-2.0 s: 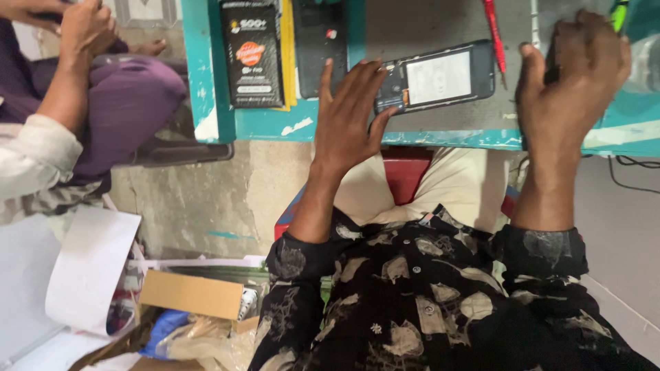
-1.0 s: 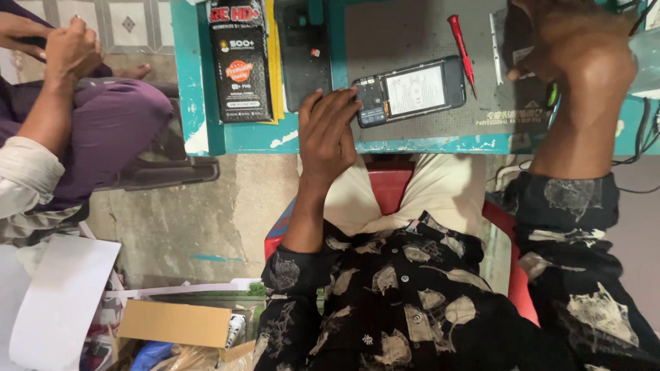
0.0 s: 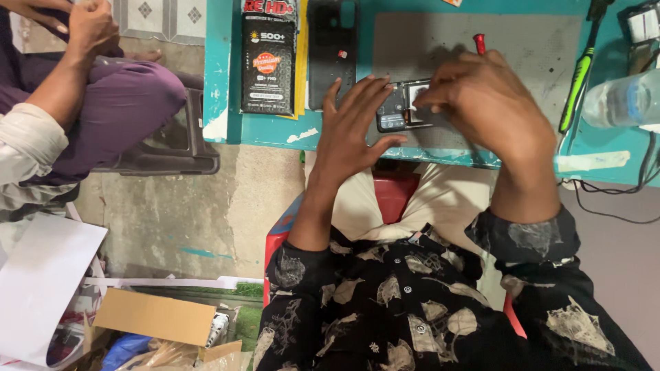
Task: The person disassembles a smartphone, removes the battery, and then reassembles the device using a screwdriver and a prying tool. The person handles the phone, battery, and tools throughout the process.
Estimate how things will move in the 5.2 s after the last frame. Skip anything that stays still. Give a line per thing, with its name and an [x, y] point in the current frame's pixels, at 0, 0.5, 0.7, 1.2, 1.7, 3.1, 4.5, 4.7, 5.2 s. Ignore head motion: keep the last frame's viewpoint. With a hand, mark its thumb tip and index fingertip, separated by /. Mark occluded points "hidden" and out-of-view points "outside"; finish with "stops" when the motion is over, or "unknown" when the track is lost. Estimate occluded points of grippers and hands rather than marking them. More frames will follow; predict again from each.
opened black smartphone: [418, 105] [432, 106] [431, 99] [433, 100] [432, 99] [441, 104] [436, 102] stops
silver metal cover plate: [423, 99] [439, 110] [439, 110] [439, 110] [438, 105] stops
left hand: [402, 140]/[386, 87] [402, 139]/[395, 96] [399, 132]/[394, 91] [397, 128]/[396, 89] [399, 130]/[395, 90] [395, 127]/[396, 90] [399, 127]/[402, 91] [403, 131]/[403, 92] [404, 129]/[403, 96]
right hand: [439, 114]/[423, 102] [480, 102]/[492, 85] [486, 102]/[490, 77] [530, 88]/[536, 76] [433, 147]/[459, 101] [454, 132]/[453, 109] [451, 133]/[446, 114] [451, 132]/[444, 114] [444, 136]/[445, 115]

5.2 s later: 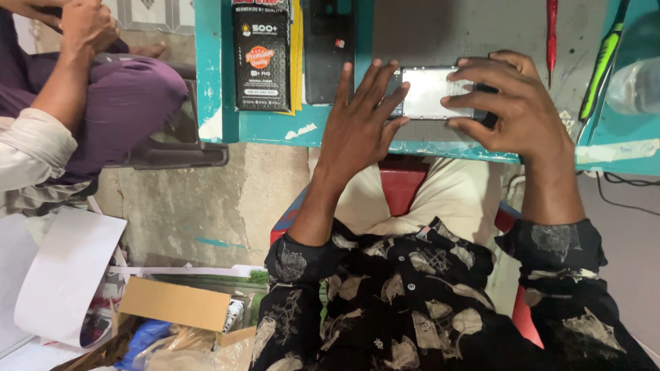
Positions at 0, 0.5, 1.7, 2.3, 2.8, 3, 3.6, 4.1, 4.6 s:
opened black smartphone: [439, 93] [438, 94] [428, 102] [434, 110] [433, 89] [431, 93] [440, 106] stops
silver metal cover plate: [436, 93] [436, 94] [433, 101] [442, 112] [437, 96] [435, 99] [443, 114] stops
left hand: [405, 121]/[404, 85] [408, 119]/[403, 88] [410, 129]/[409, 95] [409, 132]/[419, 110] [427, 106]/[428, 98] [418, 110]/[421, 102] [428, 120]/[432, 111] [425, 120]/[431, 116] [420, 117]/[428, 121]
right hand: [449, 127]/[449, 105] [446, 129]/[454, 86] [447, 136]/[455, 71] [458, 106]/[463, 85] [456, 105]/[467, 84] [460, 109]/[462, 92] [464, 104]/[456, 102] [470, 100]/[459, 112] [473, 101]/[459, 109]

